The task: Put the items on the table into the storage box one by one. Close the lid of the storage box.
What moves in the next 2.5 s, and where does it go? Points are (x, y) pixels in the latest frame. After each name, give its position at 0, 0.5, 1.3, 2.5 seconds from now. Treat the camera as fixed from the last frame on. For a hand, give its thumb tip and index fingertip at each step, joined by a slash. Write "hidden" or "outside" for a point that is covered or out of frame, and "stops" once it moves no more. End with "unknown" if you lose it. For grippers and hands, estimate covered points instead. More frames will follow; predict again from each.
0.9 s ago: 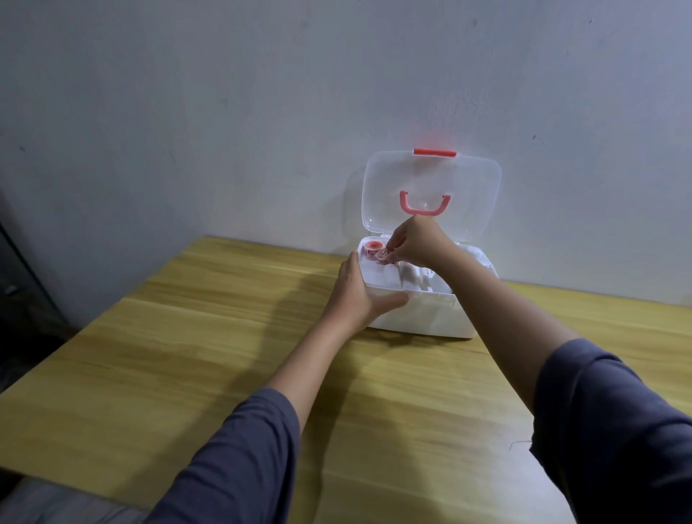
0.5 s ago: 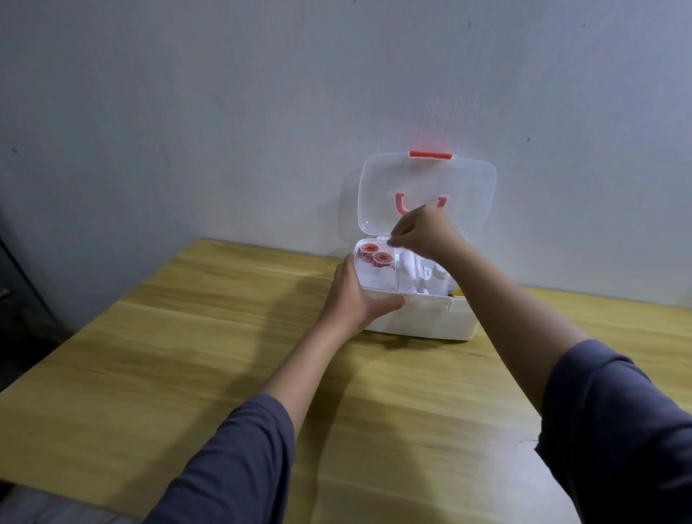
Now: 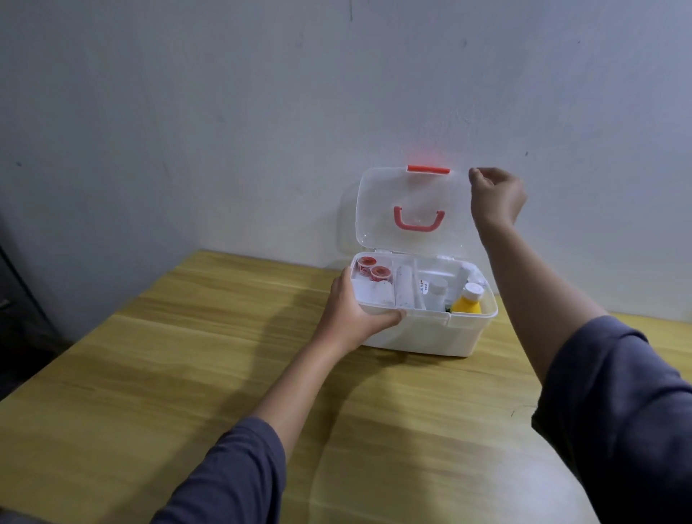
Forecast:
translucent storage box lid with red handle and latch: (421, 212) (430, 235) (422, 272) (436, 277)
left hand: (406, 314)/(371, 269) (406, 313)/(372, 272) (395, 308)/(372, 270) (400, 293)/(364, 262)
right hand: (477, 167)/(473, 170) (489, 231)/(489, 222) (465, 289)/(472, 279) (452, 322)/(510, 277)

